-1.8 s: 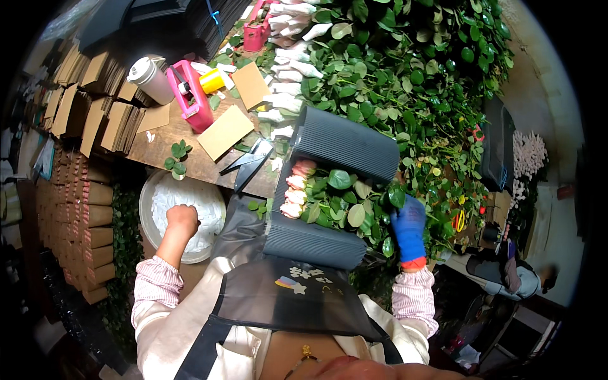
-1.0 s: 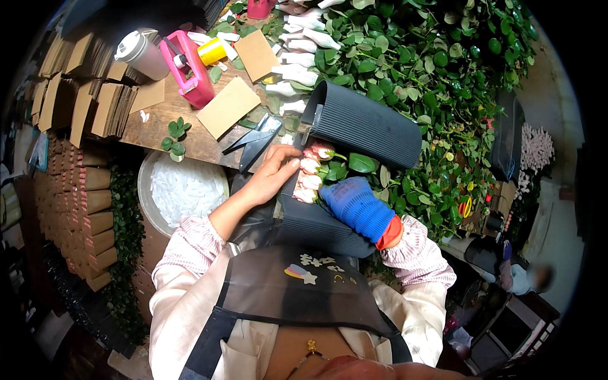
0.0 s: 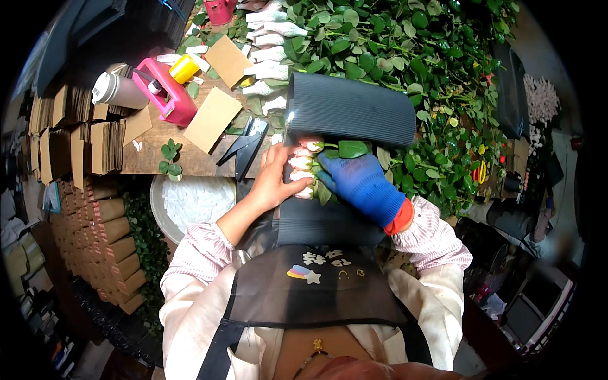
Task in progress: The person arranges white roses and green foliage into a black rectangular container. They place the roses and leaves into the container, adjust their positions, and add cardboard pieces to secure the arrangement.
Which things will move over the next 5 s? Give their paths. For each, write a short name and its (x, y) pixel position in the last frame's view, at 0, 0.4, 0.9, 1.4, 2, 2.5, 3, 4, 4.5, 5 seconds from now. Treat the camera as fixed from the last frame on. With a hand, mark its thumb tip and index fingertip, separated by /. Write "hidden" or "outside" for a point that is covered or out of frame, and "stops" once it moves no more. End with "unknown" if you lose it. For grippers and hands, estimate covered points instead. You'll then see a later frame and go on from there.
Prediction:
brown cardboard piece: (212, 120) (212, 120) (212, 120) (212, 120) (212, 120) (212, 120) (212, 120) (208, 131) (287, 172) (313, 166)
left hand: (309, 182)/(295, 148) (308, 178)/(296, 156) (309, 167)/(293, 143) (309, 157)/(302, 142) (307, 157)/(299, 142) (299, 153)/(296, 143) (328, 185)/(336, 151) (343, 189)/(357, 156) (333, 188)/(343, 155) (289, 163)/(298, 150)
right hand: (325, 179)/(326, 169) (323, 168)/(315, 159) (318, 158)/(326, 157) (329, 163)/(323, 145) (360, 155)/(353, 131) (403, 175)/(393, 158) (341, 189)/(345, 146) (221, 123)/(216, 112) (303, 183)/(288, 157) (321, 171)/(336, 176)

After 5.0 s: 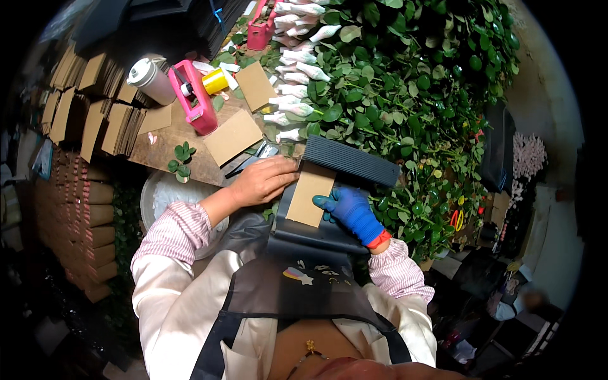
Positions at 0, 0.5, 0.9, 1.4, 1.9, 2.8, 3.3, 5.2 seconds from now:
brown cardboard piece: (311, 195) (317, 194) (317, 195) (328, 184) stops
leafy long-stemmed rose: hidden hidden (358, 117) (347, 227) (343, 228) (340, 225) (338, 231) (337, 229)
leafy long-stemmed rose: hidden hidden hidden hidden (354, 120) (383, 150) (350, 220) (350, 220)
left hand: (292, 188)/(302, 177) (301, 210)/(304, 202) (294, 210)/(300, 201) (293, 221)/(300, 207) (289, 221)/(297, 210) (292, 221)/(303, 199) stops
right hand: (316, 201)/(328, 207) (378, 149)/(383, 139) (412, 163)/(416, 145) (393, 212)/(392, 201) (394, 141)/(397, 131) (443, 209)/(446, 188) (405, 226)/(404, 216) (422, 140)/(420, 136)

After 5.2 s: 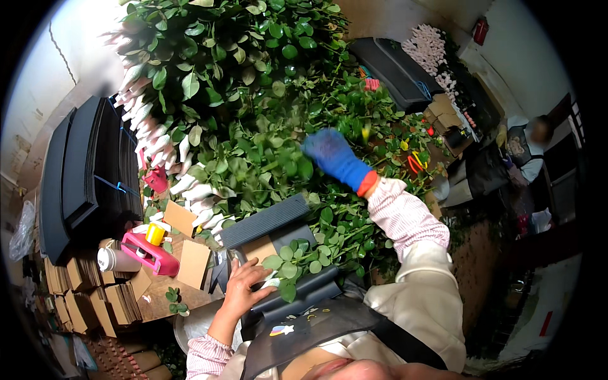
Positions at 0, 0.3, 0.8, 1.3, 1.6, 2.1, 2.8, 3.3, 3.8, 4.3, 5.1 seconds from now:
leafy long-stemmed rose: (271, 166) (229, 177) (251, 190) hidden hidden hidden hidden hidden hidden hidden hidden
leafy long-stemmed rose: hidden hidden hidden (253, 150) (232, 123) (236, 134) (320, 245) (311, 250) (305, 247) stops
leafy long-stemmed rose: hidden hidden hidden hidden hidden hidden hidden (260, 150) (318, 229) (312, 241) (314, 241)
left hand: (274, 291)/(269, 272) (272, 291)/(268, 272) (274, 291)/(270, 272) (275, 291)/(271, 273) (275, 291)/(270, 273) (271, 280)/(268, 272) (271, 277)/(264, 258) (267, 270)/(264, 257) (266, 267)/(249, 246) (266, 269)/(259, 250) (268, 257)/(262, 250)
right hand: (312, 149)/(308, 149) (274, 152)/(258, 142) (326, 178)/(316, 178) (286, 135)/(283, 130) (282, 118)/(280, 105) (313, 123)/(307, 110) (368, 221)/(362, 210) (307, 141)/(292, 134) (374, 208)/(360, 207) (325, 168)/(327, 166) (313, 148)/(307, 130)

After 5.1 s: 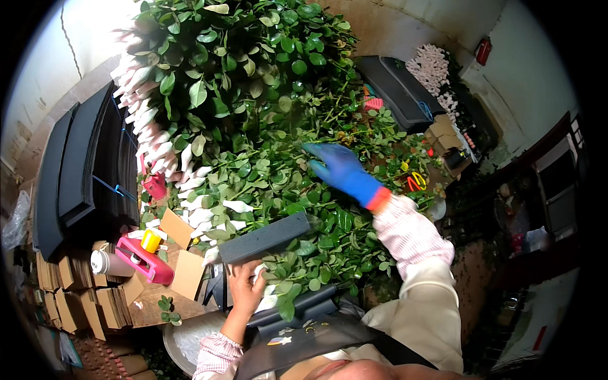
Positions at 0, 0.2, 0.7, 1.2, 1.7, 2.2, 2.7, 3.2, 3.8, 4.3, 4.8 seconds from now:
leafy long-stemmed rose: hidden hidden (252, 183) (249, 158) (259, 236) (296, 264) (261, 263) stops
white foam net sleeves: hidden hidden hidden hidden hidden (260, 267) (255, 259) (235, 274) (231, 299) (230, 313) (224, 325)
left hand: (265, 272)/(259, 265) (262, 272)/(258, 266) (264, 276)/(260, 269) (262, 273)/(259, 267) (261, 270)/(258, 263) (265, 270)/(259, 258) (260, 266)/(251, 263) (241, 274)/(235, 278) (223, 280)/(223, 287) (229, 292)/(227, 299) (225, 305)/(223, 311)
right hand: (316, 166)/(311, 147) (283, 150)/(276, 135) (304, 190)/(295, 180) (301, 152)/(291, 142) (296, 190)/(274, 190) (360, 228)/(347, 212) (287, 255)/(292, 247) (288, 260)/(288, 247) (290, 268)/(291, 250) (293, 278)/(287, 246) (298, 281)/(288, 249)

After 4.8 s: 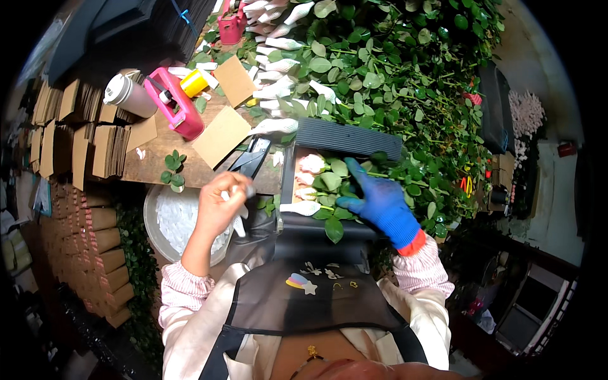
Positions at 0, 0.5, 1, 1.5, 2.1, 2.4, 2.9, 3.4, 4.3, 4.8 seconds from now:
black corrugated wrapping sheet: (337, 187) (337, 187) (337, 187) (337, 187) (337, 187) (337, 187) (337, 187) (337, 187) (337, 187) (338, 210)
white foam net sleeves: (237, 214) (253, 229) hidden hidden hidden hidden hidden hidden hidden hidden
left hand: (252, 191)/(245, 196) (271, 201)/(265, 207) (286, 200)/(288, 163) (308, 212)/(295, 157) (310, 204)/(302, 167) (311, 202)/(304, 171) (312, 190)/(303, 177) (315, 185)/(301, 157) (310, 172)/(298, 162) (302, 164)/(292, 155)
right hand: (342, 203)/(351, 165) (326, 211)/(328, 205) (328, 212)/(329, 206) (324, 214)/(325, 207) (322, 204)/(323, 191) (323, 194)/(326, 180) (331, 177)/(339, 168) (327, 181)/(330, 168) (336, 187)/(333, 171) (393, 261)/(379, 251)

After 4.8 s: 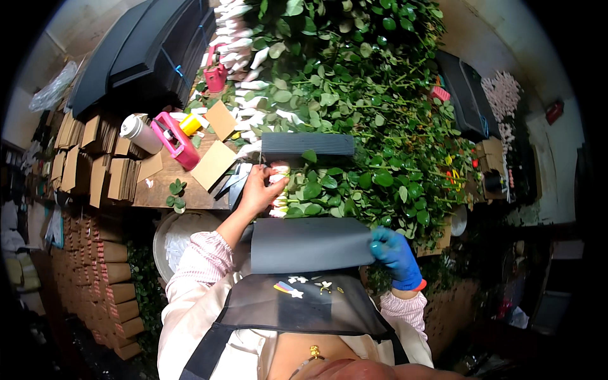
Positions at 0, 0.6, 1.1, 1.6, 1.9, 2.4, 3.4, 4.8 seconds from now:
black corrugated wrapping sheet: (310, 209) (310, 190) (310, 185) (316, 178) (312, 183) (311, 193) (307, 195) (305, 188)
brown cardboard piece: (213, 164) (213, 164) (213, 164) (210, 169) (210, 156) (289, 194) stops
leafy long-stemmed rose: hidden hidden hidden hidden hidden hidden (300, 79) (327, 215)
left hand: (282, 182)/(275, 177) (292, 198)/(294, 177) (305, 208)/(311, 180) (301, 217)/(310, 183) (300, 200)/(308, 175) (277, 194)/(283, 180) (283, 211)/(285, 199) (279, 225)/(281, 213)
right hand: (366, 243)/(355, 240) (310, 203)/(313, 179) (264, 201)/(258, 190) (217, 182)/(215, 175) (218, 177)/(216, 167) (299, 191)/(310, 197) (375, 97)/(365, 76) (367, 77)/(363, 71)

